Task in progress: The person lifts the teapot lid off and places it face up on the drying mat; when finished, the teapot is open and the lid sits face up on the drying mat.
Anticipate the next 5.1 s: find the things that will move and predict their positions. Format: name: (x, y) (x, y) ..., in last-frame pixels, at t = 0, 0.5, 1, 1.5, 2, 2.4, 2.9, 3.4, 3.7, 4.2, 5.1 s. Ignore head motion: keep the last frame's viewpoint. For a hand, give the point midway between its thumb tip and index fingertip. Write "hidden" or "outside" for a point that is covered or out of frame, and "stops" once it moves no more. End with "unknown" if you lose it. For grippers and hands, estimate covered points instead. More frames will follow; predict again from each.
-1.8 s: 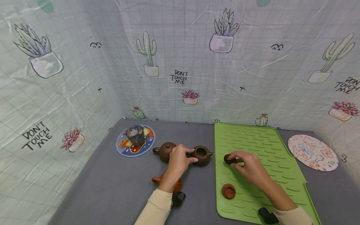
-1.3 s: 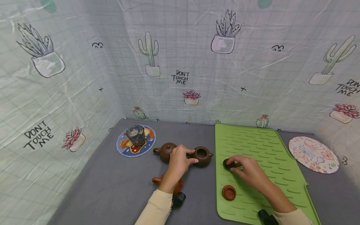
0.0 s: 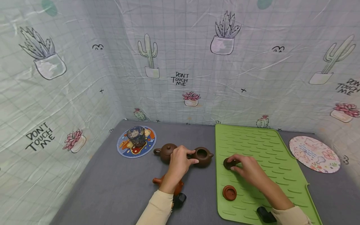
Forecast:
left hand: (196, 157) (196, 157) (196, 157) (196, 157) (196, 156) (197, 157) (196, 157) (195, 158) (190, 154) (176, 149) (161, 152)

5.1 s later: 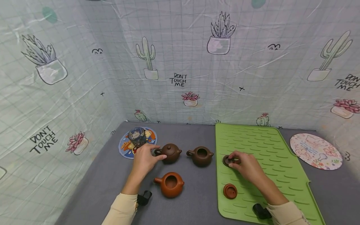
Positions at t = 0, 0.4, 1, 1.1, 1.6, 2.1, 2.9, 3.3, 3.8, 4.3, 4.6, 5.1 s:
right hand: (228, 164) (228, 164) (228, 165) (228, 164) (228, 165) (228, 164) (228, 165) (228, 165) (227, 164) (226, 154) (217, 147) (191, 141)

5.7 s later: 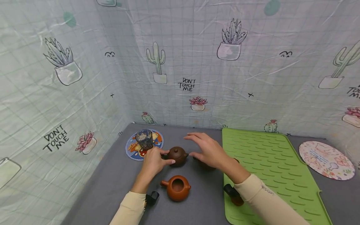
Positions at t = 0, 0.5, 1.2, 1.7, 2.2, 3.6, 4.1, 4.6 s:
right hand: (186, 147) (177, 157) (175, 161) (176, 160) (175, 159) stops

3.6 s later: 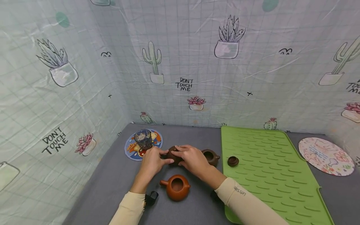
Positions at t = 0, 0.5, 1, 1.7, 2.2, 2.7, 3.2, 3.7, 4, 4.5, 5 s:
larger brown teapot lid: (175, 151) (175, 152) (175, 151) (177, 147) (178, 147) (179, 146) (179, 147) (180, 145) (182, 142) (192, 135) (202, 131)
right hand: (174, 158) (174, 158) (174, 157) (177, 153) (177, 148) (179, 150) (178, 148) (178, 149) (180, 146) (190, 140) (200, 135)

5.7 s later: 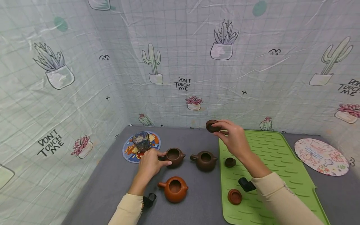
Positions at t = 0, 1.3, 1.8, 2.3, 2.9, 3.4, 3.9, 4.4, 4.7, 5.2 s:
larger brown teapot lid: (213, 126) (228, 125) (232, 127) (231, 132) (229, 139) (230, 143) (229, 147) stops
right hand: (212, 131) (228, 129) (231, 131) (231, 135) (229, 142) (229, 145) (229, 149) stops

